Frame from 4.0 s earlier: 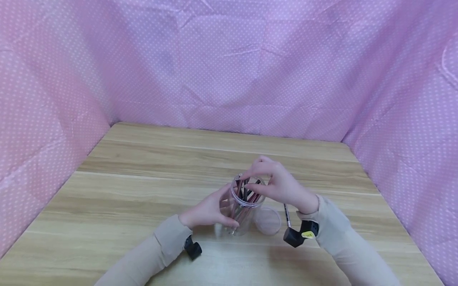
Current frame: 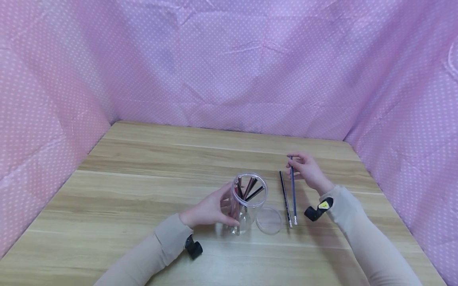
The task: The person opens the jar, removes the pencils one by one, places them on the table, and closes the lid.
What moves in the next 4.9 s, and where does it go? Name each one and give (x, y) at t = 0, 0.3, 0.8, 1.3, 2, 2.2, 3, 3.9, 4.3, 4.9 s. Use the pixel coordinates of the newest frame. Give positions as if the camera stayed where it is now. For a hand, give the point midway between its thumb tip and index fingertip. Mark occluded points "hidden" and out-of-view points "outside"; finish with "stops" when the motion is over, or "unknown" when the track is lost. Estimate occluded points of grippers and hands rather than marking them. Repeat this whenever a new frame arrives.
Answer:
dark blue striped pencil: (294, 191) (301, 192) (299, 193) (297, 196) (290, 197) (288, 196) (290, 197) stops
right hand: (289, 158) (296, 162) (295, 168) (288, 172) (284, 174) (283, 174) (282, 175) (289, 164) (278, 161) (265, 161)

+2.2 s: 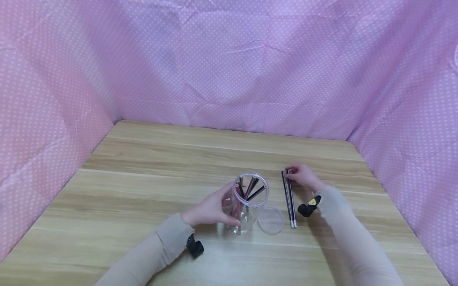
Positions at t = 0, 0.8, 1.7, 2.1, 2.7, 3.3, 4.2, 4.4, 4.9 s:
dark blue striped pencil: (291, 198) (293, 199) (296, 221) stops
right hand: (285, 174) (284, 175) (291, 164) (280, 161) (267, 161) (255, 179) (255, 187) stops

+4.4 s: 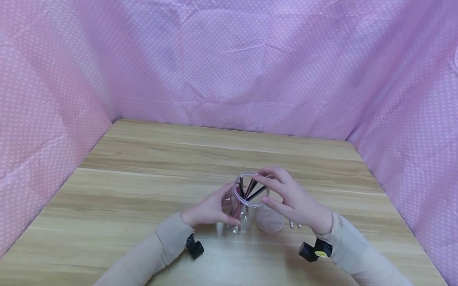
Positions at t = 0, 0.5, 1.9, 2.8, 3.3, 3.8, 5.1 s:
pink striped pencil: hidden hidden hidden hidden (240, 201) (249, 187) (253, 177)
right hand: (254, 188) (255, 190) (248, 194) (242, 191) (241, 188) (250, 161) (255, 144)

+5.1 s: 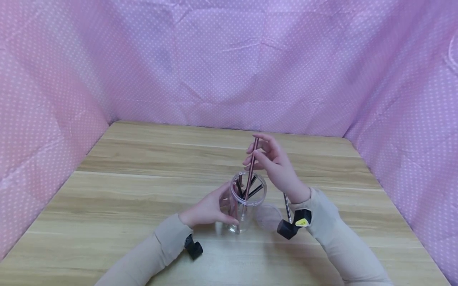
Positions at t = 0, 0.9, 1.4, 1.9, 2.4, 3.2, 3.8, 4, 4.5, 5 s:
pink striped pencil: (250, 176) (262, 157) (277, 172) (287, 181) (299, 187) (297, 192) (294, 193) (294, 193) (295, 194) (296, 196)
right hand: (251, 143) (267, 125) (271, 140) (283, 151) (296, 160) (292, 168) (288, 169) (287, 170) stops

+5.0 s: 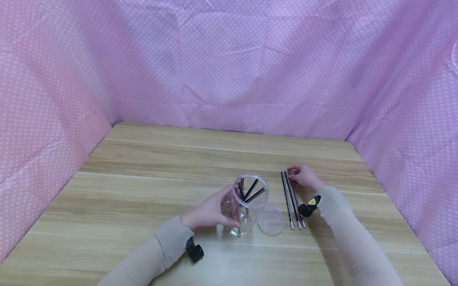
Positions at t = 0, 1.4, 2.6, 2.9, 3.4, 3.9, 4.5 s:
pink striped pencil: (296, 199) (301, 221) stops
right hand: (287, 175) (265, 164) (245, 183) (245, 185) (244, 182) (242, 184) (246, 188)

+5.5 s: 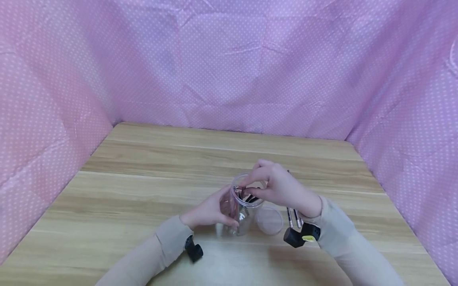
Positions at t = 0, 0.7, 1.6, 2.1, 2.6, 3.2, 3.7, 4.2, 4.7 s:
red striped pencil: hidden hidden (239, 199) (240, 188) (249, 175) (252, 175) (249, 172) (248, 166) (259, 162)
right hand: (241, 191) (242, 192) (238, 183) (244, 164) (255, 146) (256, 138) (251, 132) (251, 122) (260, 127)

